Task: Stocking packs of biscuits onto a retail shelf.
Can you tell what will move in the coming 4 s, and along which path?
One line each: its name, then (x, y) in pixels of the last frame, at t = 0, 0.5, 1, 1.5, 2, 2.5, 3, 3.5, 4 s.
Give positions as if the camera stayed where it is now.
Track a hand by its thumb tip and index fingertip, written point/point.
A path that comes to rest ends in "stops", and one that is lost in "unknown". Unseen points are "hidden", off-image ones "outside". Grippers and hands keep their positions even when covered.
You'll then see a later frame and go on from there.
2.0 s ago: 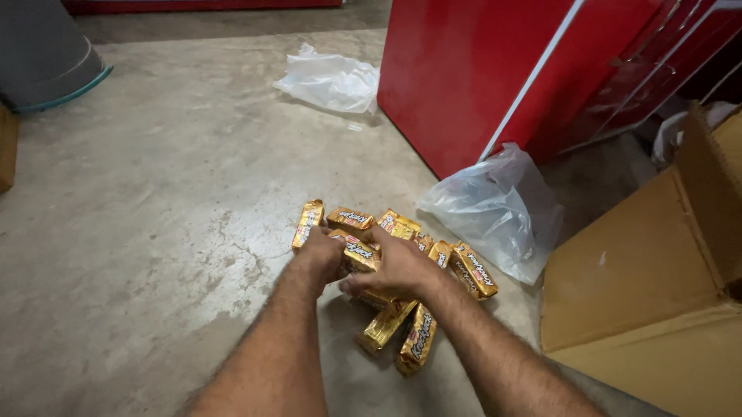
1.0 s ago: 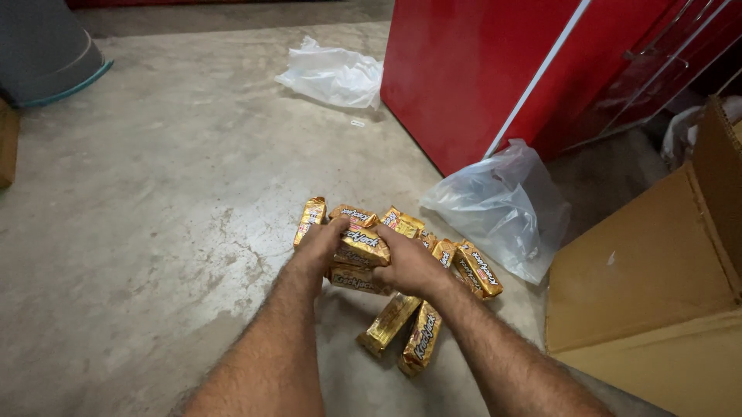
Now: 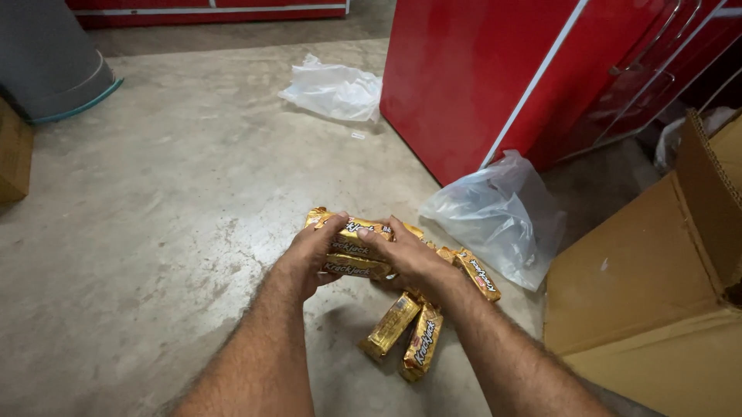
stack of gold Krackjack biscuit packs: (359, 248) (355, 238) (362, 231) (361, 231) (362, 233) (367, 226) (368, 232) (368, 235) (373, 226)
left hand: (344, 217)/(344, 227) (337, 210)/(338, 218) (353, 222)/(342, 210) (337, 253)/(340, 216) (335, 225)/(343, 219) (343, 207)/(339, 211) (358, 221)/(340, 213) (367, 245)/(341, 229) (356, 221)/(345, 228)
right hand: (360, 231)/(367, 233) (369, 217)/(371, 221) (381, 208)/(380, 210) (385, 220)/(381, 210) (390, 223)/(382, 207) (395, 203)/(397, 197) (388, 211)/(395, 207) (368, 233)/(391, 213) (382, 241)/(385, 226)

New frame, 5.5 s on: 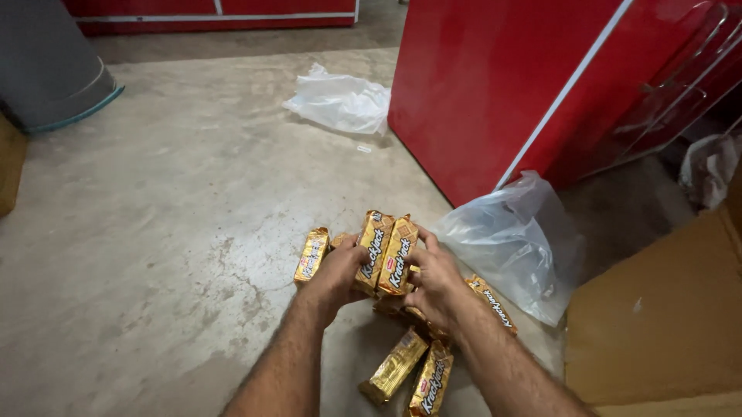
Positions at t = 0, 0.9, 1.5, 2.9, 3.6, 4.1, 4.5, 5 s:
stack of gold Krackjack biscuit packs: (386, 255) (391, 212) (341, 251) hidden hidden hidden hidden hidden
left hand: (365, 259)/(372, 242) (382, 220)/(367, 203) (314, 272)/(308, 225) unknown
right hand: (404, 253)/(408, 226) (412, 217)/(424, 198) (348, 227)/(406, 192) unknown

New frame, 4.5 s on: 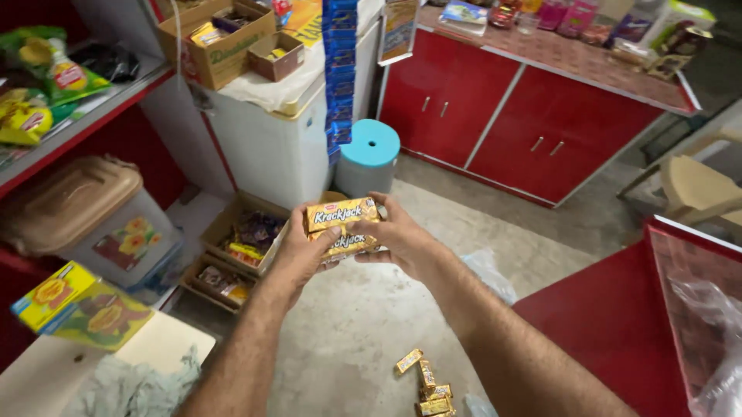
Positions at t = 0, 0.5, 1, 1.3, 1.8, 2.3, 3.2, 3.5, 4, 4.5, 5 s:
stack of gold Krackjack biscuit packs: (344, 226) (281, 187) (161, 114) (90, 64) outside outside outside outside outside outside outside
left hand: (338, 229)/(320, 207) (280, 191)/(259, 175) (153, 113)/(139, 100) (75, 61)/(64, 58) outside outside outside outside outside outside outside
right hand: (352, 226)/(369, 196) (293, 192)/(304, 163) (166, 104)/(179, 87) (95, 46)/(107, 33) outside outside outside outside outside outside outside

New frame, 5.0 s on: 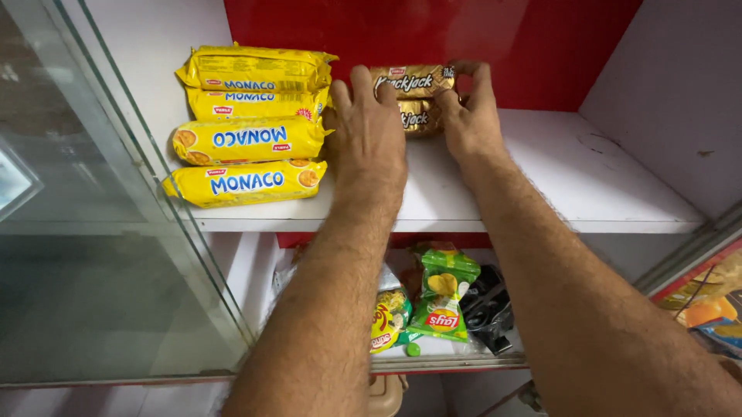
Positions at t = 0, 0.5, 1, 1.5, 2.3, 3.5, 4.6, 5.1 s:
stack of gold Krackjack biscuit packs: (409, 100) (397, 99) (392, 97) (386, 102) (373, 106) (367, 105) (365, 102) (366, 99)
left hand: (383, 122)/(379, 97) (414, 135)/(371, 78) (380, 135)/(369, 82) (380, 127)/(368, 84) (375, 115)/(360, 93) (390, 151)/(360, 104) (385, 128)/(363, 101) (372, 130)/(361, 92)
right hand: (444, 87)/(454, 67) (442, 94)/(441, 72) (415, 95)/(439, 61) (407, 112)/(418, 84) (403, 104)/(425, 84) (396, 125)/(408, 97) (389, 126)/(402, 96) (399, 120)/(411, 90)

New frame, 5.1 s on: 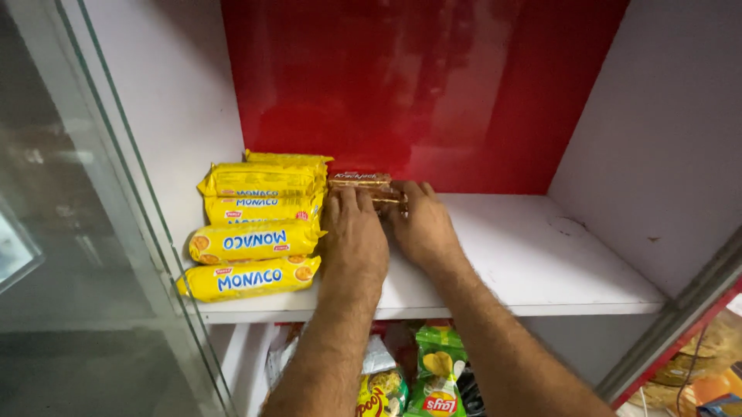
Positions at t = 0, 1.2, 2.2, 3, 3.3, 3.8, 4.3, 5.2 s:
stack of gold Krackjack biscuit packs: (363, 193) (370, 194) (375, 199) (391, 189) (393, 189) (396, 188) (392, 188) (391, 183)
left hand: (369, 218)/(359, 188) (370, 202)/(362, 185) (367, 191)/(357, 179) (394, 191)/(373, 182) (392, 221)/(375, 195) (368, 216)/(370, 190) (367, 206)/(366, 189) (367, 215)/(363, 173)
right hand: (391, 209)/(400, 185) (392, 189)/(400, 176) (391, 186)/(401, 183) (417, 161)/(415, 155) (426, 164)/(423, 161) (430, 174)/(421, 167) (427, 172)/(416, 168) (414, 179)/(407, 166)

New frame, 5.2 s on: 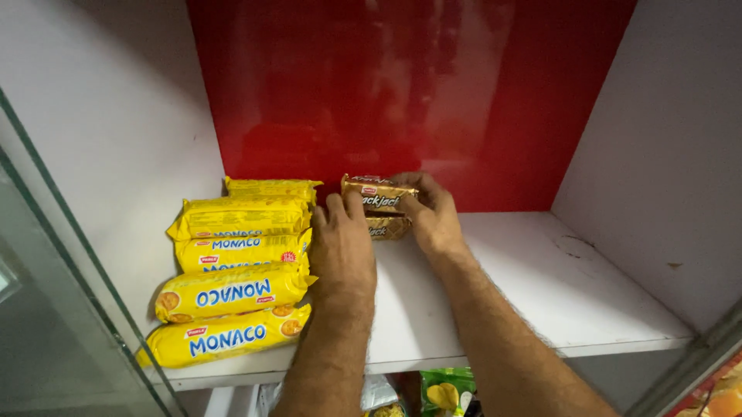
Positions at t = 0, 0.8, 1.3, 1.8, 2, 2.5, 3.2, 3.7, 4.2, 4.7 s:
stack of gold Krackjack biscuit packs: (378, 206) (364, 198) (358, 199) (356, 198) (351, 194) (314, 192) (314, 192) (314, 192) (314, 192) hidden
left hand: (352, 243)/(346, 196) (349, 211)/(348, 186) (345, 217)/(343, 183) (349, 209)/(345, 196) (357, 213)/(349, 200) (353, 266)/(335, 237) (361, 409)/(371, 343) outside unknown
right hand: (403, 200)/(396, 186) (380, 224)/(382, 172) (371, 217)/(386, 170) (369, 194)/(403, 155) (374, 193)/(410, 160) (358, 265)/(377, 226) (390, 408)/(419, 345) outside unknown

